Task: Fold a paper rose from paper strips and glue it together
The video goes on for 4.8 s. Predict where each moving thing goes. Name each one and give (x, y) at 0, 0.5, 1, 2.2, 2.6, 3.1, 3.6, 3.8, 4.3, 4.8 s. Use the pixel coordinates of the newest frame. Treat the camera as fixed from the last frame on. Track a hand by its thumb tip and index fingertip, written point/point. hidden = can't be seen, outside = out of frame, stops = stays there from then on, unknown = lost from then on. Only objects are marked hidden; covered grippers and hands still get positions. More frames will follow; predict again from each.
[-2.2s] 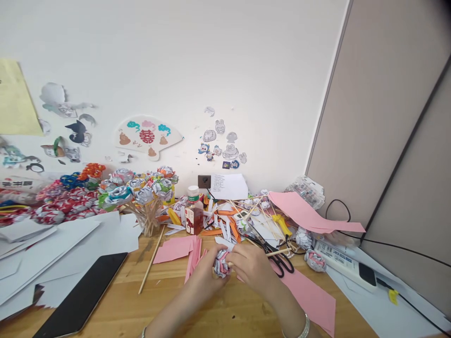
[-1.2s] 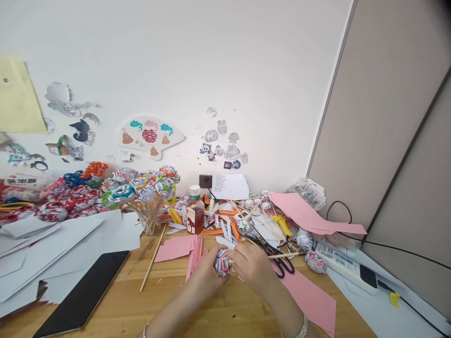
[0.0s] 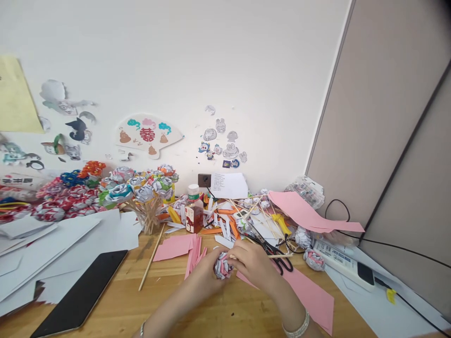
pink and white paper rose: (223, 266) (224, 269) (220, 255) (219, 258) stops
left hand: (228, 274)/(235, 261) (230, 278)/(237, 263) (225, 267)/(222, 239) (220, 263)/(223, 246) (220, 262)/(223, 245) (220, 261)/(223, 245) (219, 262)/(224, 245) (219, 262)/(224, 245) (221, 262)/(224, 244) (219, 276)/(227, 245)
right hand: (227, 256)/(230, 262) (229, 257)/(232, 265) (236, 246)/(234, 252) (232, 250)/(230, 256) (233, 249)/(228, 254) (234, 252)/(229, 256) (234, 249)/(228, 254) (235, 247)/(230, 255) (234, 249)/(228, 255) (230, 255)/(229, 261)

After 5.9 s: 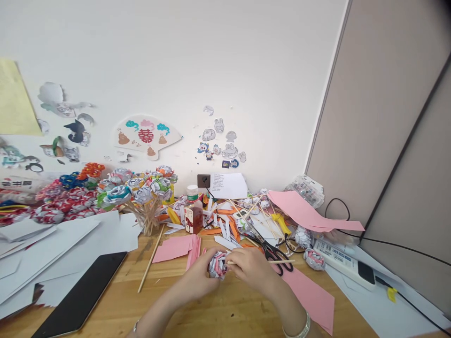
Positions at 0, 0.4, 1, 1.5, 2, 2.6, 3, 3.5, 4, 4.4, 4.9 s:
pink and white paper rose: (218, 266) (217, 265) (217, 264) (213, 253) (218, 258) (219, 258) (219, 256) (219, 256) (220, 257) (221, 257) (213, 250)
left hand: (214, 282)/(228, 260) (214, 282)/(229, 260) (214, 282)/(229, 259) (215, 270)/(221, 242) (219, 270)/(224, 242) (219, 269)/(224, 242) (217, 267)/(223, 239) (218, 267)/(223, 241) (218, 268)/(223, 242) (217, 267)/(222, 241) (218, 258)/(215, 235)
right hand: (231, 262)/(227, 268) (228, 264)/(226, 268) (230, 265)/(225, 270) (232, 261)/(219, 255) (228, 261)/(220, 261) (227, 263)/(220, 262) (226, 264)/(220, 265) (225, 264)/(220, 264) (224, 264)/(219, 264) (225, 264)/(220, 264) (228, 263)/(214, 253)

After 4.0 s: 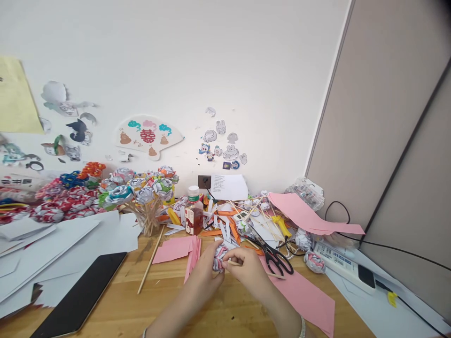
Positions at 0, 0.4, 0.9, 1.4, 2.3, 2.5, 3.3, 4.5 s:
pink and white paper rose: (221, 258) (222, 258) (214, 251) (213, 250) (215, 254) (216, 257) (213, 259) (204, 241)
left hand: (218, 270)/(223, 243) (217, 269)/(222, 243) (219, 260)/(216, 237) (219, 258)/(216, 235) (223, 264)/(217, 239) (225, 266)/(220, 243) (225, 264)/(218, 248) (211, 248)/(204, 229)
right hand: (224, 266)/(220, 266) (226, 265)/(220, 266) (229, 265)/(215, 254) (231, 265)/(218, 252) (236, 255)/(223, 241) (234, 259)/(220, 247) (233, 258)/(221, 252) (230, 264)/(216, 252)

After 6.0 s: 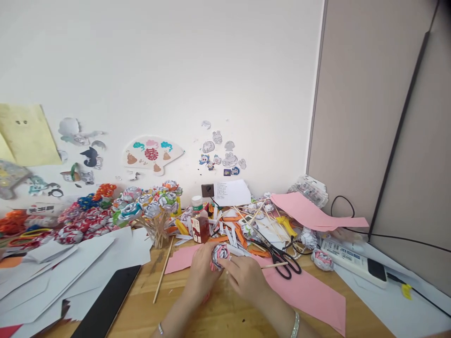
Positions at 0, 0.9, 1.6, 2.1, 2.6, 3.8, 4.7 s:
pink and white paper rose: (220, 256) (220, 261) (217, 258) (220, 263) (223, 262) (227, 265) (227, 265)
wooden skewer: (257, 269) (259, 268) (259, 264) (264, 275) (263, 278) (267, 272) (265, 269)
left hand: (218, 261)/(221, 246) (225, 265)/(224, 249) (229, 262)/(219, 244) (230, 267)/(220, 249) (232, 270)/(221, 247) (230, 270)/(229, 252) (228, 269)/(229, 252)
right hand: (231, 271)/(217, 261) (234, 268)/(224, 263) (235, 259)/(231, 254) (239, 253)/(229, 248) (236, 256)/(228, 253) (238, 252)/(235, 250) (238, 250)/(236, 259)

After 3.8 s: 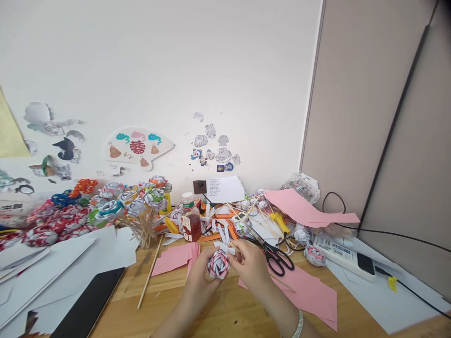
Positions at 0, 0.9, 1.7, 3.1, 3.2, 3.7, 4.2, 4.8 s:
left hand: (222, 269)/(221, 251) (220, 269)/(221, 251) (219, 269)/(221, 251) (219, 271)/(223, 252) (219, 271)/(223, 252) (219, 270)/(223, 252) (220, 269)/(219, 252) (223, 268)/(215, 244)
right hand: (230, 251)/(228, 249) (230, 249)/(228, 259) (230, 252)/(223, 254) (230, 251)/(227, 254) (230, 252)/(227, 254) (229, 252)/(227, 259) (229, 250)/(224, 255) (229, 253)/(227, 260)

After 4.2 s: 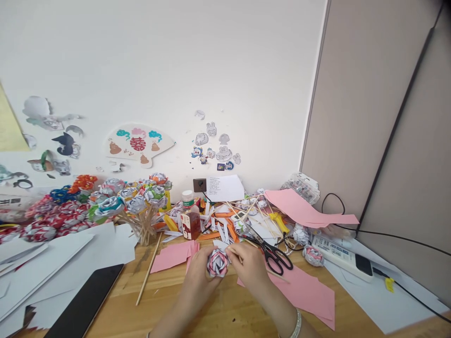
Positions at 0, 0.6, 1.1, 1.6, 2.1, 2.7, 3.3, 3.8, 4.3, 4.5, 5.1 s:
wooden skewer: (258, 267) (255, 265) (255, 264) (257, 261) (262, 266) (266, 272) (265, 274) (260, 267) stops
right hand: (229, 249)/(224, 253) (229, 251)/(226, 259) (228, 249)/(227, 256) (235, 245)/(231, 241) (231, 248)/(230, 255) (232, 248)/(228, 250) (231, 249)/(229, 255) (231, 247)/(230, 248) (231, 247)/(227, 253) (232, 249)/(226, 252) (229, 249)/(225, 255)

